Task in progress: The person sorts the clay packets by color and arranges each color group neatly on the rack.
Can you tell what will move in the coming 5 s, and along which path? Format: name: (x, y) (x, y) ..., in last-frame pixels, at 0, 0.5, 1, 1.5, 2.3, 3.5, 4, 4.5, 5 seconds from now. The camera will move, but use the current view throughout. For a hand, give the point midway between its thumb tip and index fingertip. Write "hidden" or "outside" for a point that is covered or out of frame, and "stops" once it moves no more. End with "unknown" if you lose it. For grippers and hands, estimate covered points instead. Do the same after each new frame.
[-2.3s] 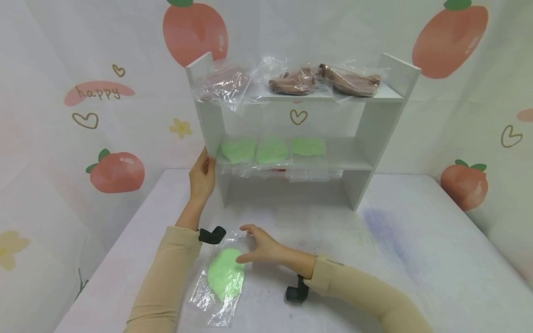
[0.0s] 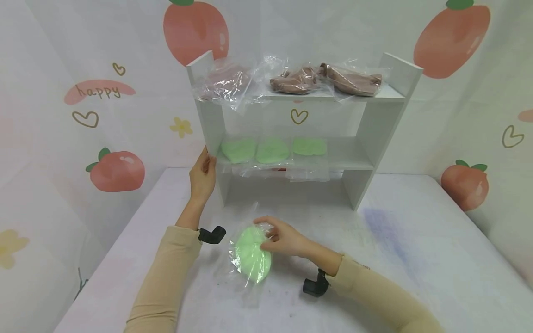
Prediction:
green clay packet in clear bag: (252, 254) (270, 243) (285, 225) (303, 205) (335, 185) (346, 167) (343, 163) (342, 161) (341, 155)
right hand: (253, 237) (270, 221) (289, 210) (311, 192) (348, 177) (356, 159) (352, 154) (347, 158) (350, 162)

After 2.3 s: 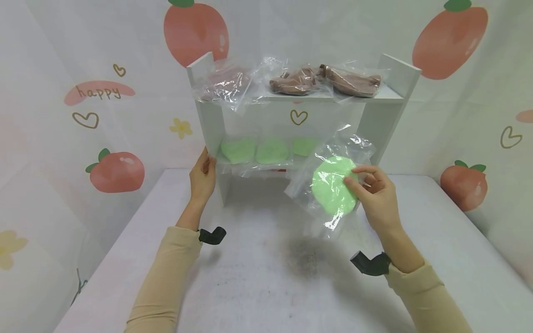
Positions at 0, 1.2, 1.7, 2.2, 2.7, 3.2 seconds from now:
green clay packet in clear bag: (335, 185) (345, 167) (342, 164) (342, 161) (340, 156) (342, 154)
right hand: (348, 177) (355, 159) (351, 154) (346, 158) (350, 162) (352, 164)

